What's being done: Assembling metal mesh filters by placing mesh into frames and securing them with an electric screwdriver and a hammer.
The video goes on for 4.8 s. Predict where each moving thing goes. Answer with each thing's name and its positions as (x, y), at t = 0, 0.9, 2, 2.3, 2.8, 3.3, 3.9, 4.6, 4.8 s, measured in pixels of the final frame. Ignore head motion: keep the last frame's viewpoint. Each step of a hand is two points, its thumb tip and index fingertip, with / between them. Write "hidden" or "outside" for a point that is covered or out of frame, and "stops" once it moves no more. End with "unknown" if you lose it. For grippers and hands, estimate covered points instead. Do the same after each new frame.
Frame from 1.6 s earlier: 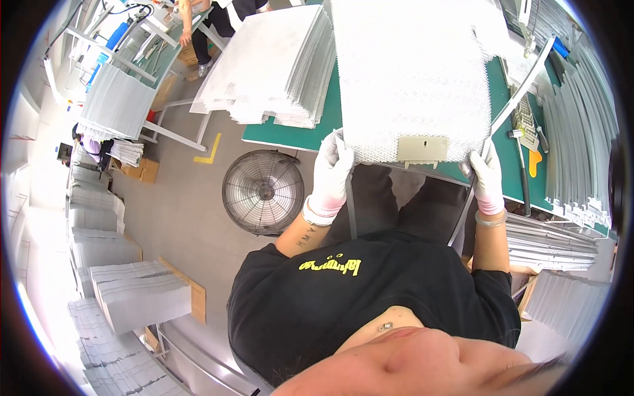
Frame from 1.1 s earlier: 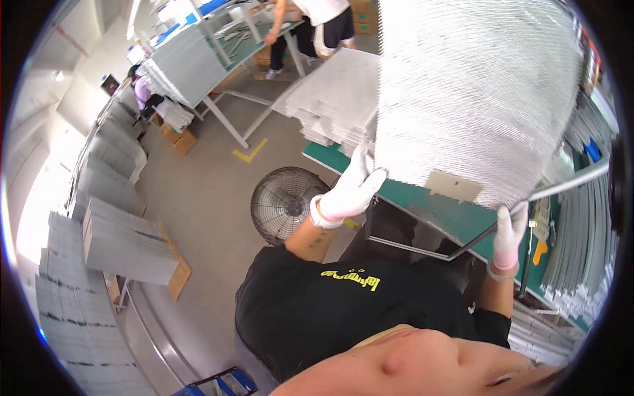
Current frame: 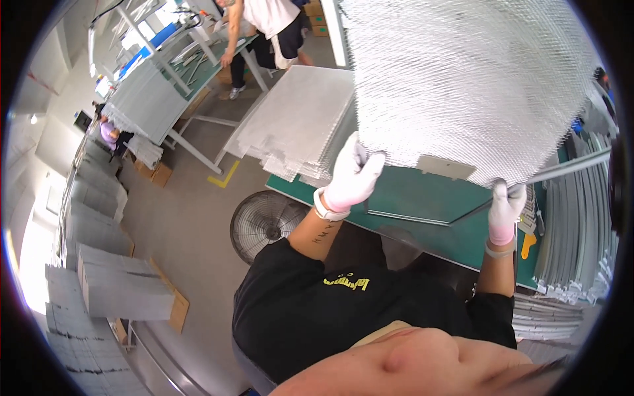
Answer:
silver mesh filter sheet with latch: (466, 84) (448, 99) (437, 140) (440, 153) (426, 185) (423, 173) (406, 267) (425, 188) (426, 187)
aluminium filter frame: (436, 193) (426, 196) (430, 191) (428, 187) (421, 203) (420, 187) (406, 267) (422, 200) (423, 200)
left hand: (380, 153)/(376, 130) (370, 131)/(360, 119) (379, 138)/(373, 136) (381, 153)/(379, 143) (373, 181)/(372, 170) (348, 163)/(345, 142) (352, 253)/(376, 243) (367, 212)/(364, 206) (368, 209)/(366, 205)
right hand: (498, 178)/(501, 172) (500, 165)/(509, 159) (502, 158)/(508, 173) (501, 179)/(504, 167) (488, 207)/(491, 194) (513, 186)/(511, 165) (478, 336)/(493, 296) (533, 181)/(528, 169) (532, 178)/(529, 168)

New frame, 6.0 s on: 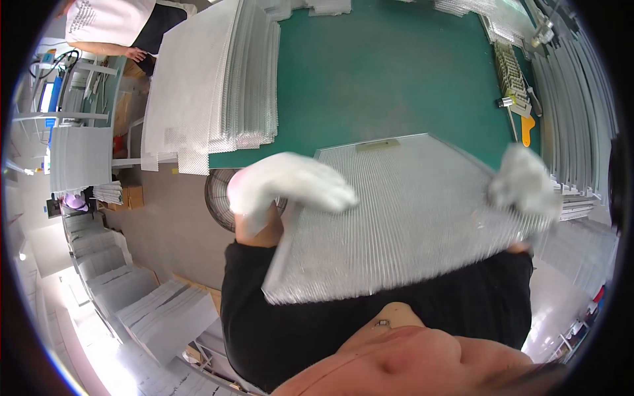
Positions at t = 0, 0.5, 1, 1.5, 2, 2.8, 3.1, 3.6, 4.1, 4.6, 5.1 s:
silver mesh filter sheet with latch: (401, 213) (394, 211) (394, 230) (392, 228) (374, 105) (376, 104) (370, 111) (357, 145) (346, 144) (351, 124) (349, 127)
aluminium filter frame: (401, 213) (394, 211) (394, 230) (392, 228) (376, 125) (378, 116) (370, 121) (356, 137) (344, 139) (350, 121) (348, 123)
left hand: (291, 233)/(342, 197) (297, 268)/(316, 245) (334, 183)/(347, 158) (319, 164)/(324, 143) (271, 114)/(257, 108) (270, 121)/(257, 118) (264, 114)/(257, 110) (269, 110)/(263, 97) (268, 91)/(193, 80) (253, 73)/(223, 57) (266, 74)/(237, 63)
right hand: (514, 224)/(512, 200) (516, 224)/(511, 211) (480, 266)/(494, 248) (486, 265)/(500, 246) (407, 127)/(488, 101) (486, 44)/(494, 37) (485, 54)/outside (460, 105)/(407, 74) (423, 88)/(334, 66) (418, 70)/(335, 43) (415, 82)/(344, 50)

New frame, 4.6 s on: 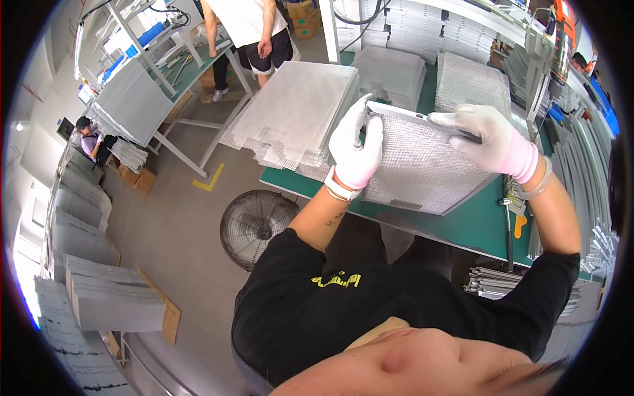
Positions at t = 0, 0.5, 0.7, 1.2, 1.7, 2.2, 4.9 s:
silver mesh filter sheet with latch: (421, 163) (418, 166) (424, 163) (451, 162) (426, 143) (424, 142) (420, 140)
aluminium filter frame: (421, 161) (418, 164) (424, 163) (451, 162) (426, 143) (424, 142) (420, 140)
black-handled hammer with yellow face: (509, 233) (509, 233) (509, 233) (502, 224) (542, 200) (563, 177) (496, 217)
orange electric screwdriver with grey screw feeder: (557, 48) (557, 48) (557, 48) hidden hidden hidden (532, 135)
left hand: (375, 118)/(366, 99) (378, 123)/(370, 108) (368, 122)/(364, 106) (486, 147)/(494, 141) (494, 175)/(505, 141) (492, 165)/(494, 126) (491, 176)/(490, 162)
right hand: (460, 142)/(432, 117) (457, 148)/(433, 123) (508, 142)/(505, 117) (502, 243)/(510, 232) (542, 231)/(549, 203) (550, 212)/(554, 182) (567, 112)/(553, 93)

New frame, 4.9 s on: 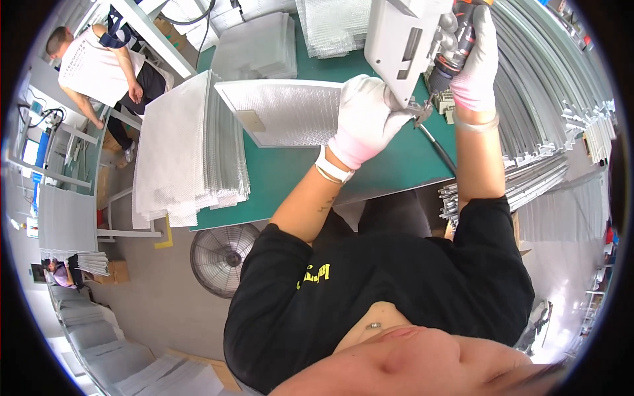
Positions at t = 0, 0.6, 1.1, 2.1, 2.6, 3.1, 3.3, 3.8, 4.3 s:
orange electric screwdriver with grey screw feeder: (446, 45) (477, 39) (491, 44) (471, 58) (475, 50) (441, 28) (441, 21) (425, 26) (415, 41)
left hand: (411, 112)/(403, 95) (408, 115)/(410, 100) (414, 118)/(409, 103) (408, 112)/(398, 98) (420, 124)/(407, 101) (410, 103)/(405, 99) (411, 101)/(410, 88) (409, 105)/(410, 89) (408, 119)/(404, 107)
right hand: outside outside (546, 3)/outside (520, 12)/(492, 7) outside unknown

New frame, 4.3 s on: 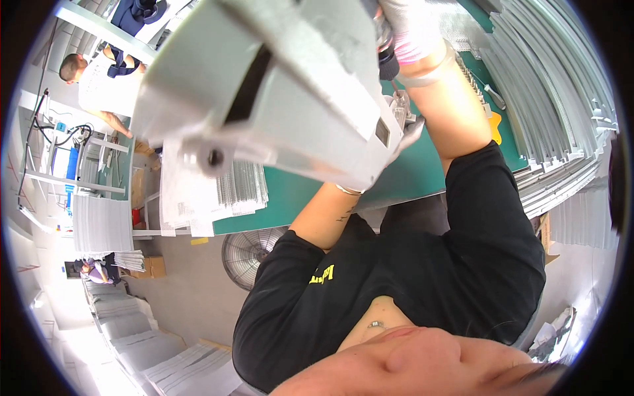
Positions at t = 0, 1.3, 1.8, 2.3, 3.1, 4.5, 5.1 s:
silver mesh filter sheet with latch: hidden (344, 187) (354, 194) (415, 227) (426, 235) (362, 168) (361, 175)
aluminium filter frame: hidden (344, 187) (354, 194) (415, 222) (425, 230) (362, 168) (361, 175)
orange electric screwdriver with grey screw feeder: (376, 54) (403, 17) (441, 35) (445, 79) (437, 104) hidden hidden
left hand: (413, 125)/(405, 114) (349, 258)/(346, 255) (310, 155)/(292, 144) (396, 212)/(383, 201) (408, 227)/(407, 204) (337, 107)/(323, 96) (317, 222)/(319, 210)

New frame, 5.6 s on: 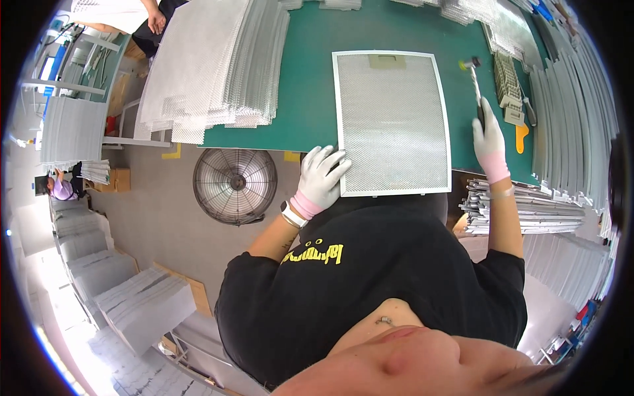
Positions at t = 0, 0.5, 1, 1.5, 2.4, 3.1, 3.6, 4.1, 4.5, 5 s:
silver mesh filter sheet with latch: (391, 124) (389, 126) (382, 94) (381, 48) (370, 37) (408, 21) (482, 134) hidden hidden hidden
aluminium filter frame: (391, 124) (389, 126) (382, 94) (381, 48) (370, 37) (408, 21) (482, 134) hidden hidden hidden
black-handled hammer with yellow face: (479, 99) (361, 65) (492, 95) (521, 164) (573, 128) (486, 126) (488, 129) (491, 133) (491, 133) hidden
orange electric screwdriver with grey screw feeder: hidden hidden hidden hidden hidden hidden hidden hidden outside (507, 15)
left hand: (339, 173)/(350, 161) (334, 187)/(341, 173) (381, 154)/(399, 142) (476, 73)/(477, 61) (484, 76)/(487, 34) (438, 105)/(424, 94) outside unknown
right hand: (478, 121)/(484, 98) (376, 87)/(362, 65) (486, 128)/(494, 101) (498, 168)/(522, 157) (553, 161)/(570, 126) (480, 143)/(491, 117) (556, 223)/(565, 212) unknown

